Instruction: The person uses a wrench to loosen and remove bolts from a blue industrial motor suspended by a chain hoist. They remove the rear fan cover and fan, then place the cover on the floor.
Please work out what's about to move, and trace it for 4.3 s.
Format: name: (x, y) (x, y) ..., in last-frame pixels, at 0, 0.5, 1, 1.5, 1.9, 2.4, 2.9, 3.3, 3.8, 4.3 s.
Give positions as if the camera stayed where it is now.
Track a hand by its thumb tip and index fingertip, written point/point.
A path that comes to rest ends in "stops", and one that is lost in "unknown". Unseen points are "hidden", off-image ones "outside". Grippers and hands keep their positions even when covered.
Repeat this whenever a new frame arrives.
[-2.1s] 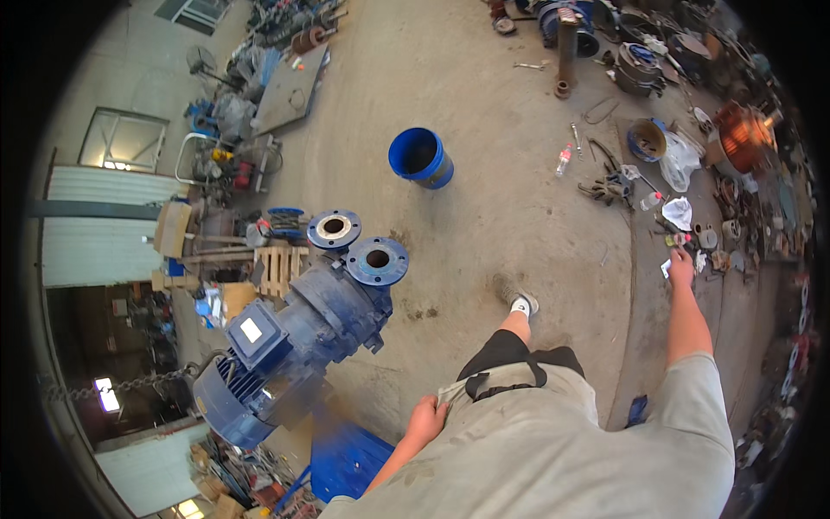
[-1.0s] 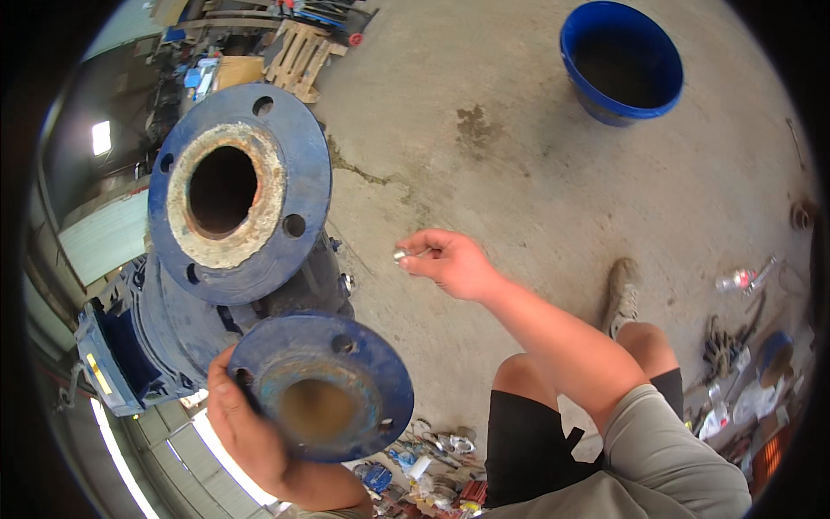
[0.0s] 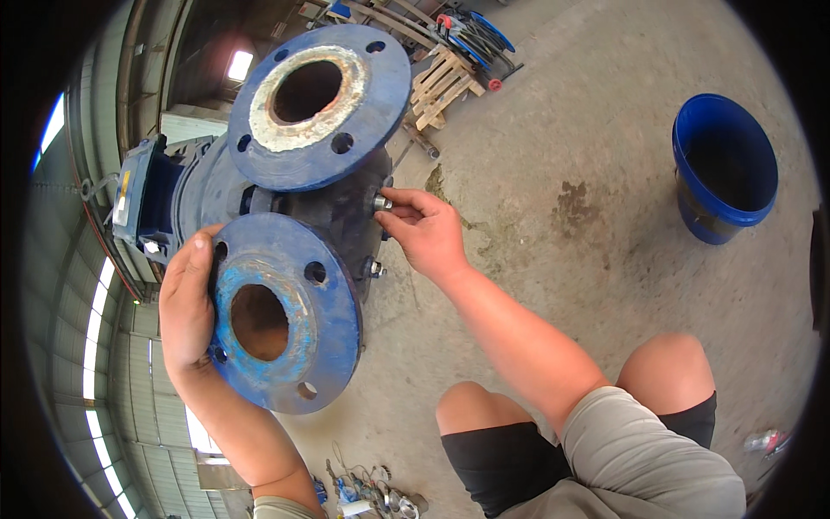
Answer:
blue motor pump with two flanges: (253, 208) (261, 227) (259, 229) (253, 221) (253, 222) (251, 214) (257, 212) (248, 203) (247, 192) (254, 197)
small silver threaded plug: (383, 204) (391, 228) (390, 230) (385, 226) (385, 231) (387, 227) (388, 223) hidden hidden hidden
left hand: (198, 236)/(231, 228) (209, 269)/(242, 265) (219, 265)/(245, 264) (212, 263)/(234, 257) (215, 267)/(238, 259) (222, 261)/(242, 259) (221, 263)/(241, 258) (241, 258)/(255, 246) (269, 225)/(275, 211) (276, 209)/(285, 192)
right hand: (380, 217)/(383, 194) (391, 239)/(393, 220) (394, 210)/(398, 253) (384, 220)/(393, 237) (386, 223)/(392, 257) (384, 210)/(394, 242) (392, 210)/(400, 244) (402, 211)/(406, 216) (409, 187)/(400, 207) (429, 167)/(420, 184)

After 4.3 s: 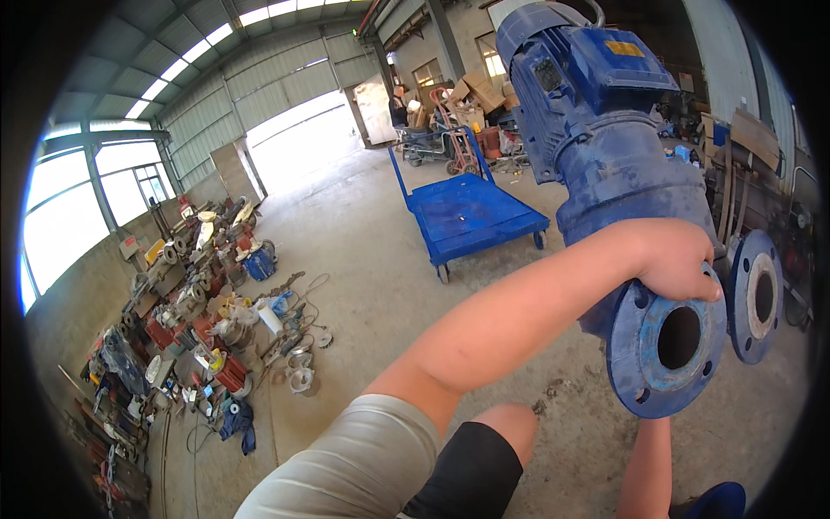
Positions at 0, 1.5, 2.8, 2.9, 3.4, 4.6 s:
blue motor pump with two flanges: (629, 182) (701, 243) (645, 182) (644, 179) (634, 177) (632, 181)
left hand: (711, 298)/(697, 271) (688, 274)/(677, 260) (696, 291)/(683, 265) stops
right hand: (688, 337)/(674, 332) (663, 330)/(654, 337) (681, 331)/(664, 323) (677, 330)/(659, 322) stops

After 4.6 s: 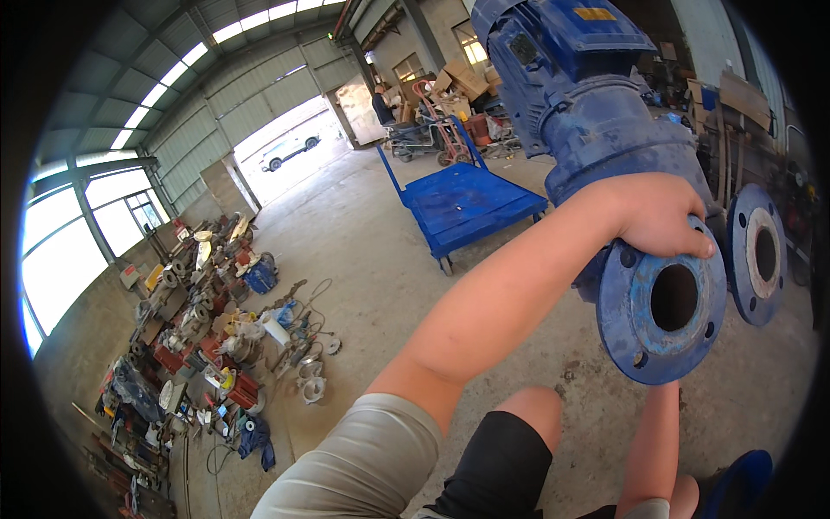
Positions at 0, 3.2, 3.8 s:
blue motor pump with two flanges: (622, 145) hidden (668, 169)
right hand: (686, 294)/(667, 289) outside outside

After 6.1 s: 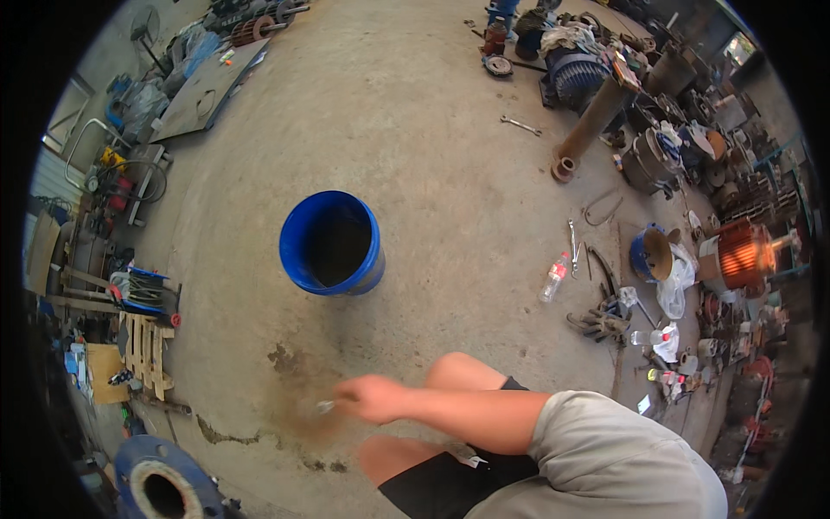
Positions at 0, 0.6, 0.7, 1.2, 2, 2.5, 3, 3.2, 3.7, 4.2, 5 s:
blue motor pump with two flanges: (162, 490) outside hidden hidden hidden hidden hidden hidden hidden hidden hidden
right hand: (335, 405)/(339, 402) (577, 415)/(576, 410) (615, 427)/(615, 429) (582, 415)/(580, 405) (444, 451)/(444, 440) outside outside outside (204, 513)/(207, 507) (183, 480)/(187, 471) (150, 426)/(152, 415)

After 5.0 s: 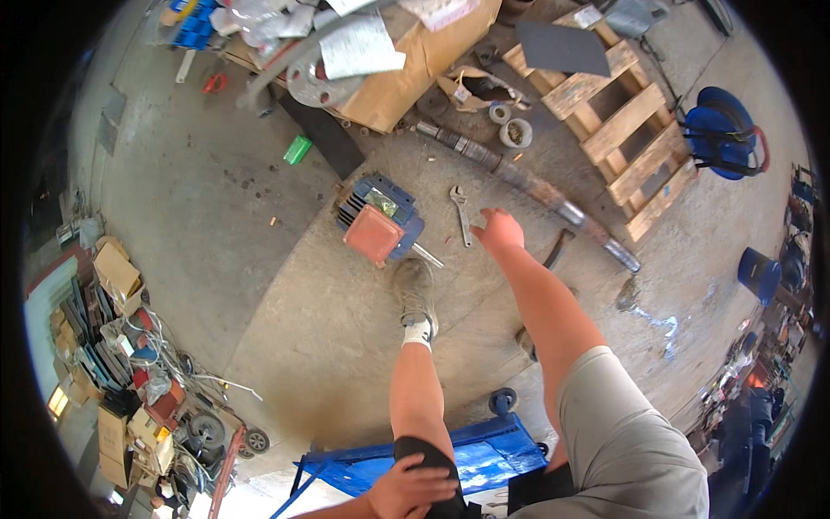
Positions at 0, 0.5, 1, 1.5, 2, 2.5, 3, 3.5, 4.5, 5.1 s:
adjustable wrench: (462, 215) (469, 226) (569, 477) outside outside outside outside (651, 505) (760, 418) (759, 380)
left hand: (430, 505)/(453, 496) (403, 512)/(419, 500) (405, 469)/(416, 453) (539, 499)/(540, 477) (658, 493)/(655, 483) (668, 498)/(666, 492) outside (679, 508)/(680, 503) (720, 475)/(717, 472) (730, 433)/(728, 428)
right hand: (474, 234)/(486, 211) (461, 224)/(474, 207) (567, 474)/(553, 447) outside outside outside outside (650, 508)/(651, 505) (759, 420)/(756, 420) (760, 382)/(756, 382)

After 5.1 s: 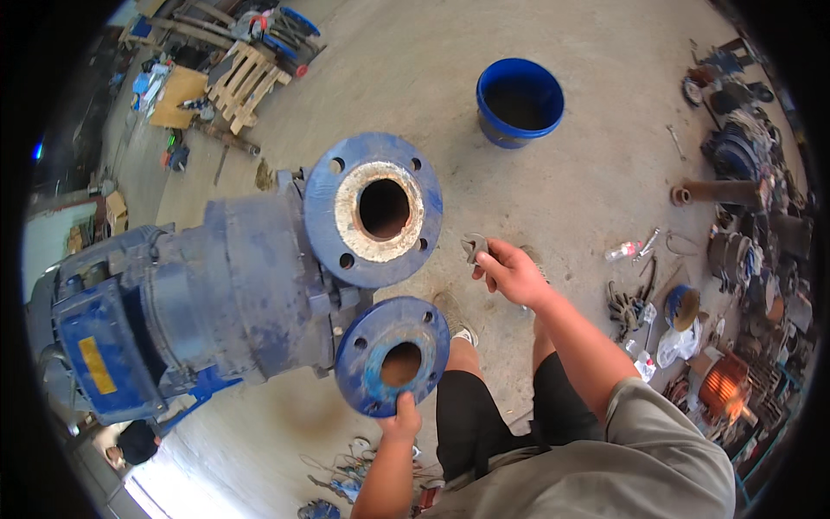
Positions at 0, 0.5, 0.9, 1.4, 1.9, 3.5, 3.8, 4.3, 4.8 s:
blue motor pump with two flanges: (233, 292) (245, 292) (202, 287) (213, 276) (227, 254) (211, 263) (206, 260) (232, 253) (234, 251)
adjustable wrench: (482, 253) (451, 251) (402, 216) (363, 255) (355, 252) (350, 258) (349, 259) (349, 250) (357, 255)
left hand: (407, 395)/(388, 371) (380, 428)/(357, 415) (355, 450)/(322, 427) (340, 448)/(313, 420) (352, 440)/(313, 415) (348, 418)/(308, 387) (344, 414)/(307, 385) (341, 422)/(307, 397) (347, 424)/(309, 397)
right hand: (479, 254)/(476, 260) (413, 211)/(411, 223) (369, 196)/(370, 205) (375, 251)/(360, 245) (370, 245)/(349, 233) (365, 263)/(316, 229) (362, 263)/(308, 225) (366, 243)/(331, 227) (358, 245)/(323, 227)

